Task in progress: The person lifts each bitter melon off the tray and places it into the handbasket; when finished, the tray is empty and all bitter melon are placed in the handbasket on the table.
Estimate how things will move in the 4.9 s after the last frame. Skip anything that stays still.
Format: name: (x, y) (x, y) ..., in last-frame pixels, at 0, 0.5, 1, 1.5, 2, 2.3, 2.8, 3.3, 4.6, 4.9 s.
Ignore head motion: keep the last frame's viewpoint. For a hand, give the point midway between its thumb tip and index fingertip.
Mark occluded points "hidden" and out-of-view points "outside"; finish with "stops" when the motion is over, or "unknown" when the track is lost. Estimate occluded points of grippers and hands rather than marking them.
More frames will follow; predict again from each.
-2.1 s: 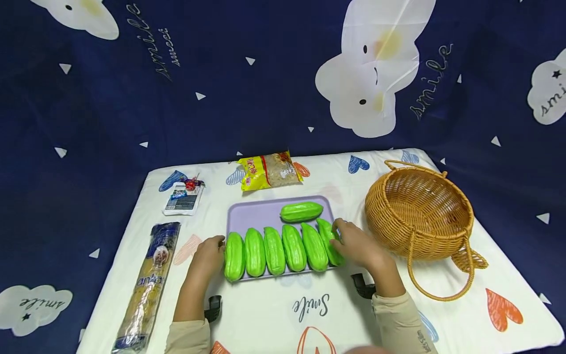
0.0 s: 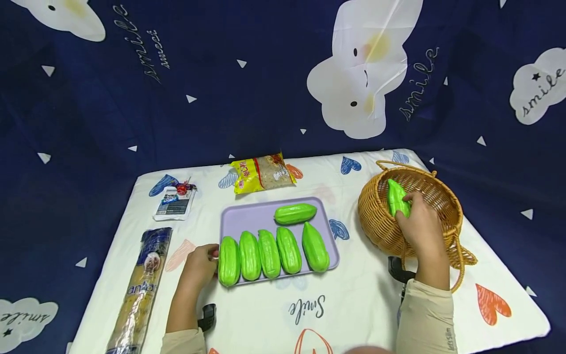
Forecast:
green bitter melon: (398, 201) (396, 201) (387, 208) (419, 218) stops
green bitter melon: (315, 248) (315, 248) (315, 248) (315, 248) (314, 247) (312, 246) (313, 245) (360, 193) (399, 195) (391, 213)
right hand: (399, 204) (396, 205) (396, 205) (375, 201) (313, 246) (309, 248) (311, 247) (359, 204) (401, 200) (399, 199)

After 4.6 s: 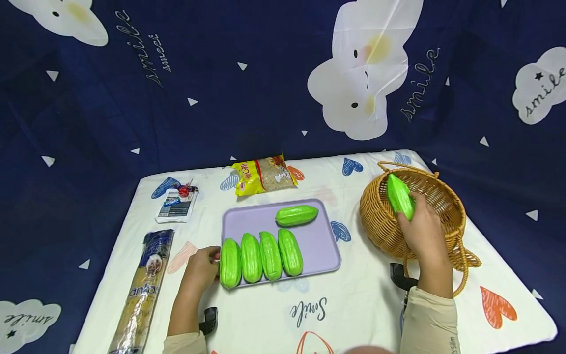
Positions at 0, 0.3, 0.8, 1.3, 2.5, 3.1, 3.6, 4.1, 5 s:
green bitter melon: (400, 197) (392, 215) hidden hidden hidden hidden hidden hidden hidden
green bitter melon: (290, 253) (290, 253) (290, 253) (289, 252) (301, 239) (394, 186) (414, 197) (395, 205) (397, 212)
right hand: (403, 202) (400, 200) (322, 224) (286, 257) (300, 242) (397, 196) (417, 203) (410, 204) (277, 243)

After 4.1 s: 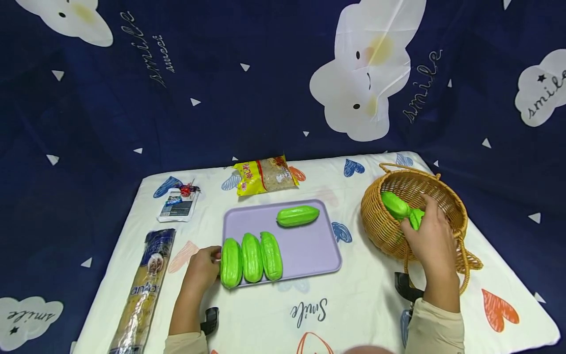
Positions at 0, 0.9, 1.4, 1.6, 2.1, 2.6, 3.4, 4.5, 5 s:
green bitter melon: (272, 257) (272, 257) (271, 256) (271, 256) (271, 255) (308, 216) (405, 192) hidden hidden
right hand: (412, 206) (278, 243) (262, 254) (262, 255) (264, 255) (305, 222) (406, 197) (382, 204) (266, 248)

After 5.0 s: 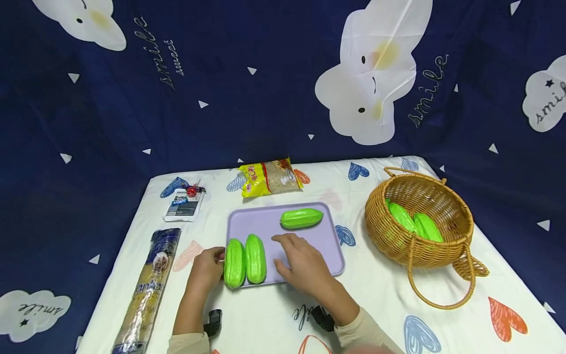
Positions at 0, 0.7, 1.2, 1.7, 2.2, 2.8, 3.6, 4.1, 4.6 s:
green bitter melon: (256, 259) (255, 259) (256, 257) (280, 233) (365, 196) (406, 200) (400, 214) stops
right hand: (269, 248) (243, 270) (246, 268) (271, 244) (357, 206) (398, 206) (337, 209) (240, 260) (224, 275)

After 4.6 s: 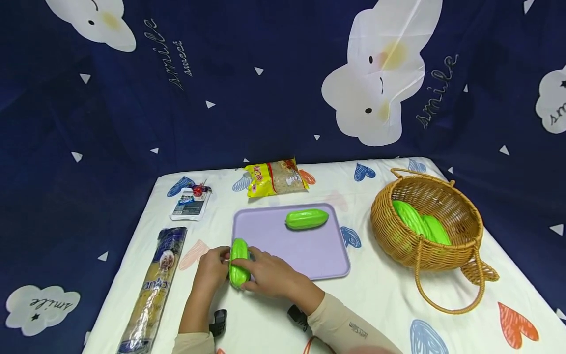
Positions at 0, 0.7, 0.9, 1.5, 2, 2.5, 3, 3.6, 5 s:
green bitter melon: (239, 263) (244, 258) (256, 249) (348, 208) (417, 205) (408, 213) stops
green bitter melon: (307, 219) (307, 219) (307, 219) (307, 219) (307, 219) (307, 219) (307, 219) (305, 219) (333, 206)
right hand: (229, 275) (238, 268) (251, 258) (344, 218) (412, 211) (411, 214) (328, 210) (301, 214) (329, 211)

